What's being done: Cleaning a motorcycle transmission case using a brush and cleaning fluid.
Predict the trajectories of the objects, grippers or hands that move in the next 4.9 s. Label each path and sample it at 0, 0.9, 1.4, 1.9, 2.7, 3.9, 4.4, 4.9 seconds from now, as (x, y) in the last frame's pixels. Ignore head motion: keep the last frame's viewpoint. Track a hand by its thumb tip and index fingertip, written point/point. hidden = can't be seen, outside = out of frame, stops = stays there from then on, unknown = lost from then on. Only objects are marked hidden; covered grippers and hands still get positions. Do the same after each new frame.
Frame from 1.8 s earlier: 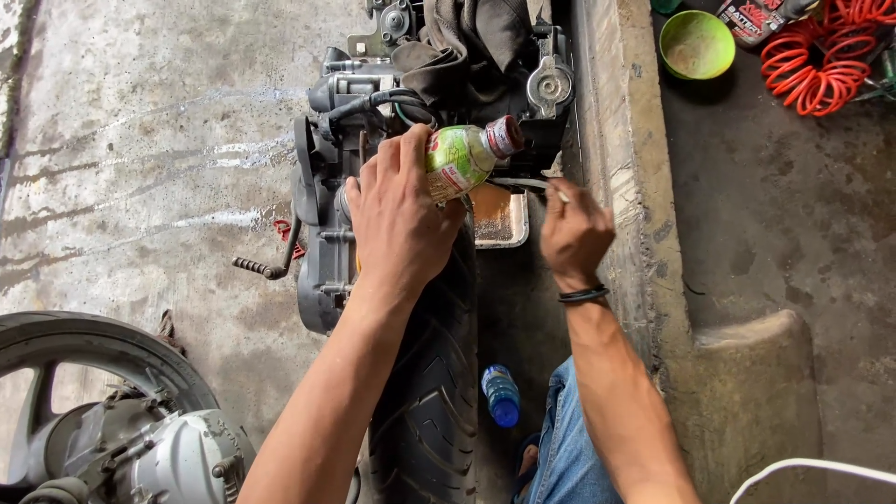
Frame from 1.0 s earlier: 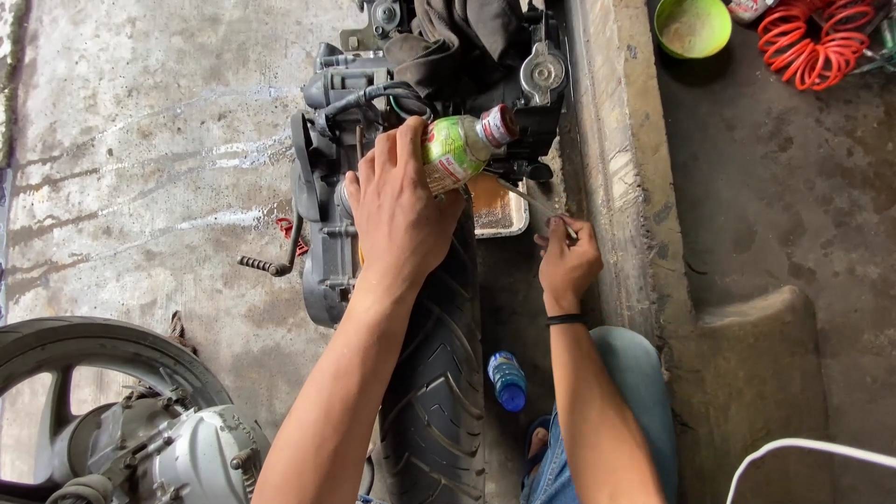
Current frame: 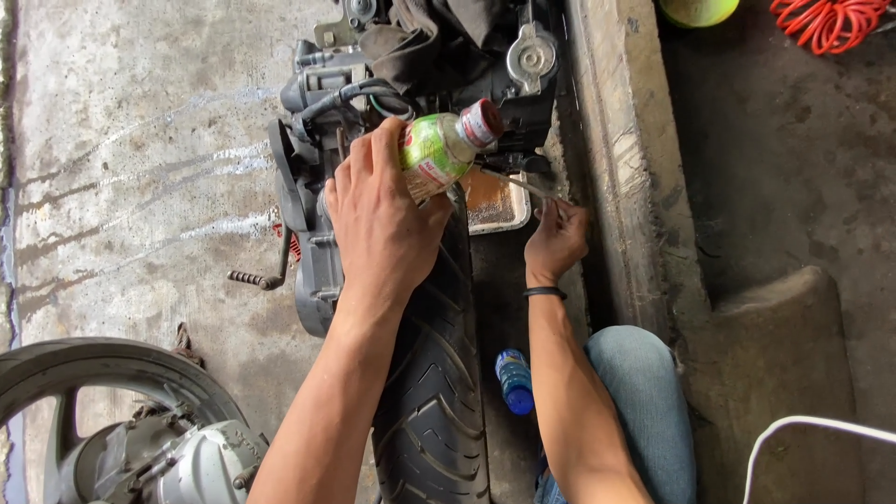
clear plastic bottle with green label: (420, 160) (416, 159) (415, 157) (415, 161) (402, 171) (407, 156) (408, 150) (407, 148)
white toothbrush: (526, 186) (536, 211) (524, 209) (526, 201) (525, 192) stops
left hand: (437, 207)/(403, 129) (436, 206)/(400, 127) (438, 203)/(398, 126) (437, 203)/(400, 127) (412, 205)/(420, 121) (434, 170)/(447, 139) stops
right hand: (551, 202)/(553, 201) (548, 243)/(549, 236) (527, 240)/(526, 234) (541, 236)/(536, 235) (536, 225)/(536, 223) (524, 222)/(516, 228) stops

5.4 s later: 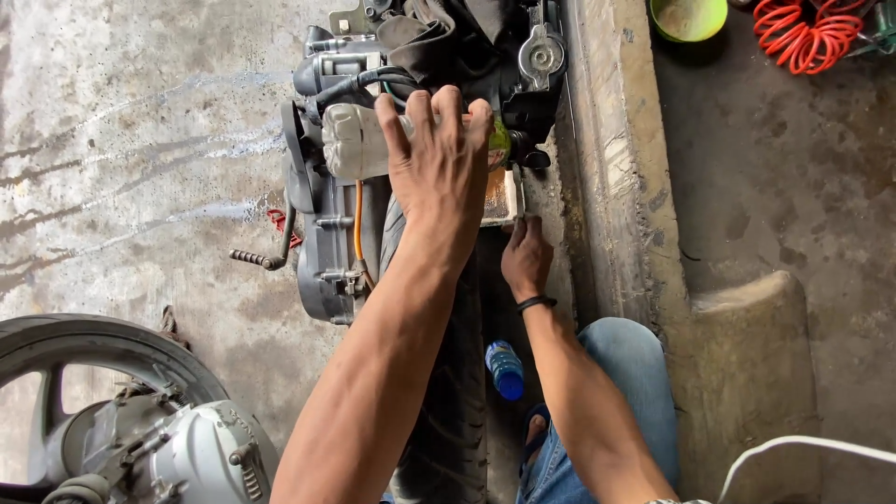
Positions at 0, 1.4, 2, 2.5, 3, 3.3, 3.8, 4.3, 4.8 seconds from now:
clear plastic bottle with green label: (423, 141) (403, 136) (403, 135) (402, 133) (401, 135) (403, 136) (388, 131) (399, 131) (408, 130)
white toothbrush: (518, 193) (517, 190) (530, 184) (528, 174) (523, 172) (522, 167) (504, 167) (516, 155) (494, 160)
left hand: (436, 164)/(467, 122) (422, 160)/(442, 136) (433, 140)/(449, 131) (437, 141)/(450, 128) (434, 150)/(450, 134) (431, 151)/(451, 133) (421, 153)/(428, 82) (436, 132)/(426, 83) (422, 136)/(432, 93)
right hand: (519, 222)/(515, 222) (521, 217)/(520, 219) (546, 202)/(549, 213) (553, 182)/(558, 205) (535, 177)/(540, 201) (543, 170)/(544, 182) (526, 182)/(532, 181) (527, 153)/(542, 165) (502, 164)/(506, 155)

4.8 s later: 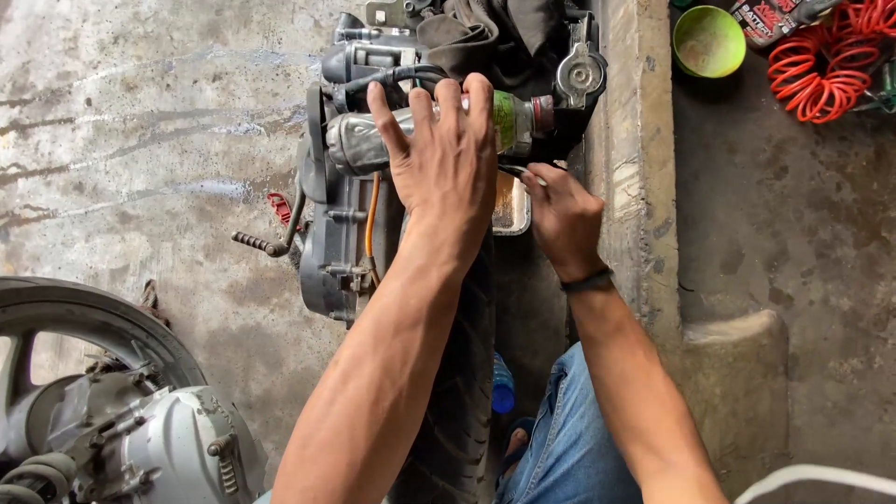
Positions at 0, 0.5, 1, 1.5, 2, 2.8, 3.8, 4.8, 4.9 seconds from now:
left hand: (451, 138)/(467, 96) (452, 141)/(467, 95) (464, 144)/(461, 110) (460, 145)/(461, 106) (460, 152)/(463, 110) (455, 147)/(459, 114) (428, 144)/(438, 103) (442, 133)/(451, 107) (439, 135)/(452, 107)
right hand: (526, 176)/(531, 167) (532, 171)/(536, 162) (532, 177)/(539, 168) (536, 175)/(541, 166) (531, 178)/(528, 175) (517, 175)/(519, 168) (527, 171)/(523, 170) (546, 185)/(542, 179) (530, 180)/(526, 177)

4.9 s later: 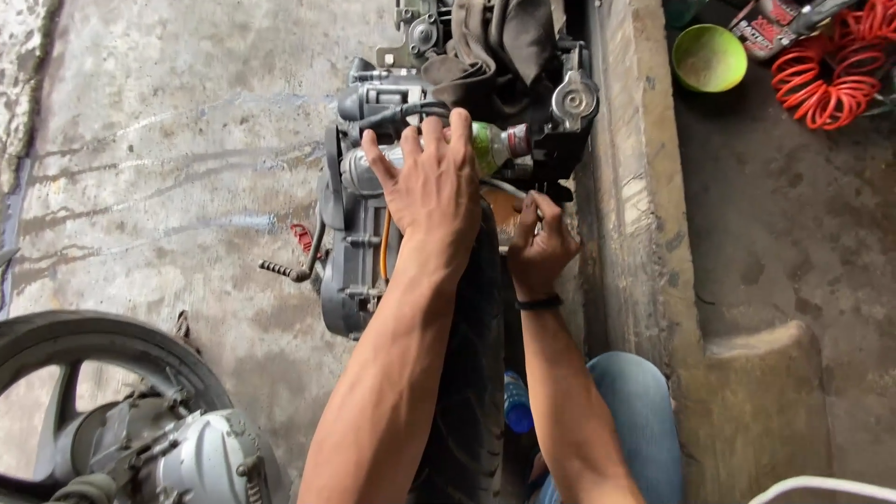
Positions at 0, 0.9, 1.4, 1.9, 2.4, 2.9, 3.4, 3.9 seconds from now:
clear plastic bottle with green label: (434, 157) (400, 153) (326, 302) (345, 302) (356, 302) (348, 311) stops
white toothbrush: (510, 189) (507, 189) (506, 175) (492, 156) (474, 159) (465, 160) (461, 157) (477, 153)
left hand: (445, 161)/(456, 135) (431, 192)/(368, 113) (375, 302)/(280, 269) (389, 306)/(300, 270) (399, 307)/(317, 280) (392, 306)/(313, 287) stops
right hand: (533, 198)/(529, 196) (537, 190)/(556, 196) (539, 162)/(553, 171) (512, 138)/(526, 138) (495, 135)/(504, 138) (470, 138)/(481, 145) (481, 146)/(483, 172) (496, 119)/(502, 131)

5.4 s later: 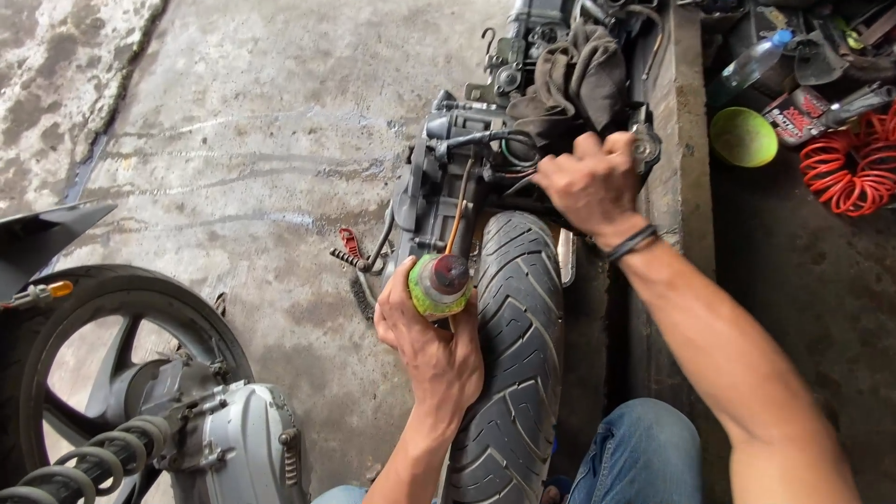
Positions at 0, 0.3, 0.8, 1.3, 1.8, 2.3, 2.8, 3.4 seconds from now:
white toothbrush: (521, 185) (521, 187) (537, 186) (533, 211) (541, 213) (526, 205) stops
right hand: (533, 161)/(563, 183) (544, 164)/(553, 185) (568, 166)/(572, 188) (545, 211)/(566, 223) (560, 242)/(554, 250) (552, 217)/(548, 228) (560, 216)/(551, 225) (556, 223)/(554, 231)

